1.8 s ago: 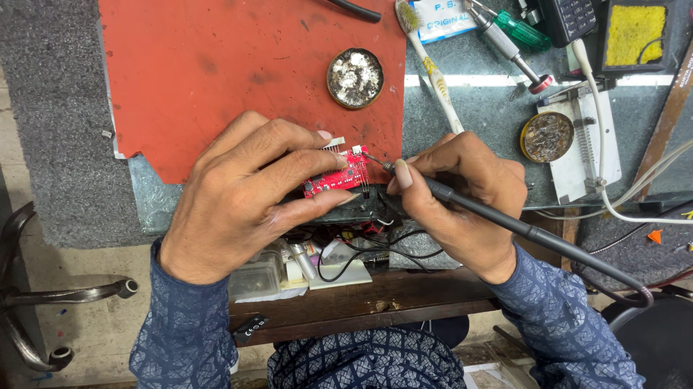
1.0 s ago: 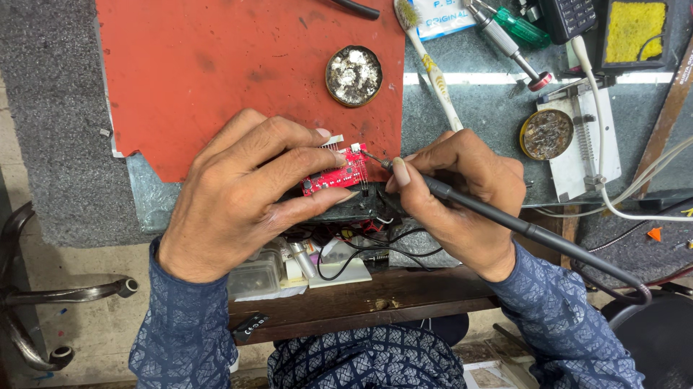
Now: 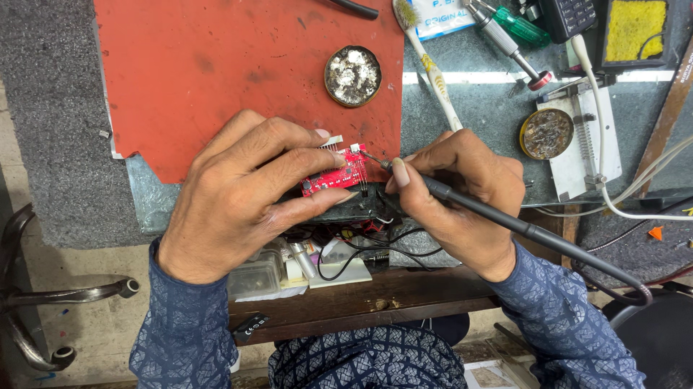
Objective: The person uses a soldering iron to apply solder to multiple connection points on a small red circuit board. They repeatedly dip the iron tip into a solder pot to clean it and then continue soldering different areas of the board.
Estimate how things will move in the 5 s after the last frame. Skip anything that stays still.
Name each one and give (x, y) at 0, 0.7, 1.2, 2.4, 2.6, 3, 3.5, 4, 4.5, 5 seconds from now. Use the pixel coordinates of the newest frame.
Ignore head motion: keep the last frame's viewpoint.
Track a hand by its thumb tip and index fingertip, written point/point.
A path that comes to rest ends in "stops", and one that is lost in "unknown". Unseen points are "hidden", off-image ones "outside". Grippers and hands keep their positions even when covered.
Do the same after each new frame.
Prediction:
small red circuit board: (335, 175) (336, 175) (333, 168) (324, 168) stops
right hand: (398, 164)/(418, 169) (400, 168)/(421, 171) (402, 164)/(422, 146) (395, 167)/(405, 158) stops

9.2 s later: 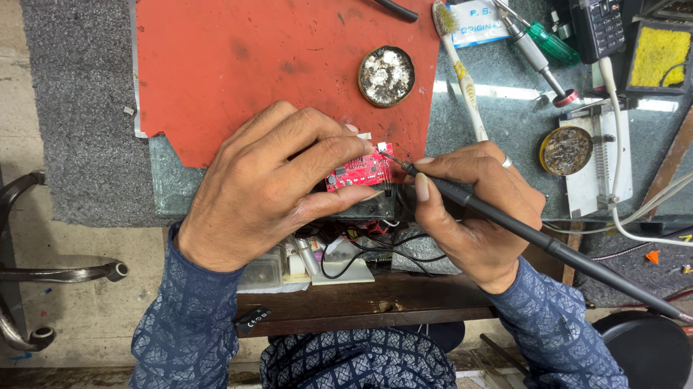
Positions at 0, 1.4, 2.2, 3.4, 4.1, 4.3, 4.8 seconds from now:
black soldering iron: (514, 226) (517, 226) (515, 228) (516, 227) (528, 228) (543, 229) (545, 231)
right hand: (422, 174)/(435, 165) (422, 174)/(436, 165) (421, 174)/(436, 165) (422, 174)/(436, 165) (436, 172)/(453, 166) (456, 170)/(471, 167) (466, 172)/(473, 167)

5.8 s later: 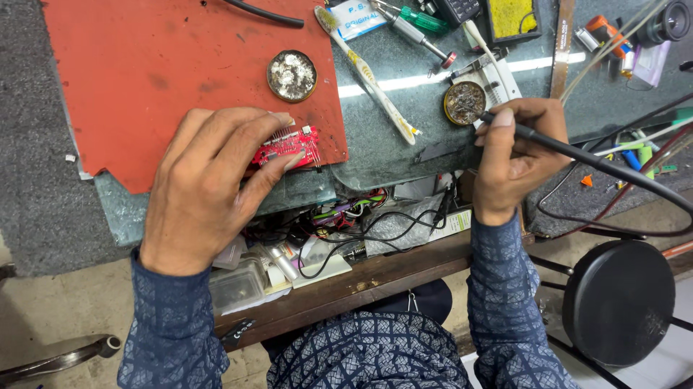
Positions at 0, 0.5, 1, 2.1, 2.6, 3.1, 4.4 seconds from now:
small red circuit board: (286, 148) (287, 157) (289, 154) (287, 154) (284, 152) (273, 127) (272, 118)
black soldering iron: (533, 135) (533, 145) (528, 146) (529, 141) (485, 177) (421, 117) (385, 135)
left hand: (290, 159)/(277, 121) (290, 165)/(280, 132) (294, 162)/(282, 130) (294, 161)/(278, 134) (284, 148)/(274, 121) (292, 149)/(262, 97) (290, 135)/(259, 82)
right hand: (508, 112)/(505, 119) (496, 118)/(492, 124) (496, 120)/(495, 124) (496, 115)/(494, 118) (427, 129)/(435, 117) (360, 101)/(370, 95) (326, 114)/(336, 103)

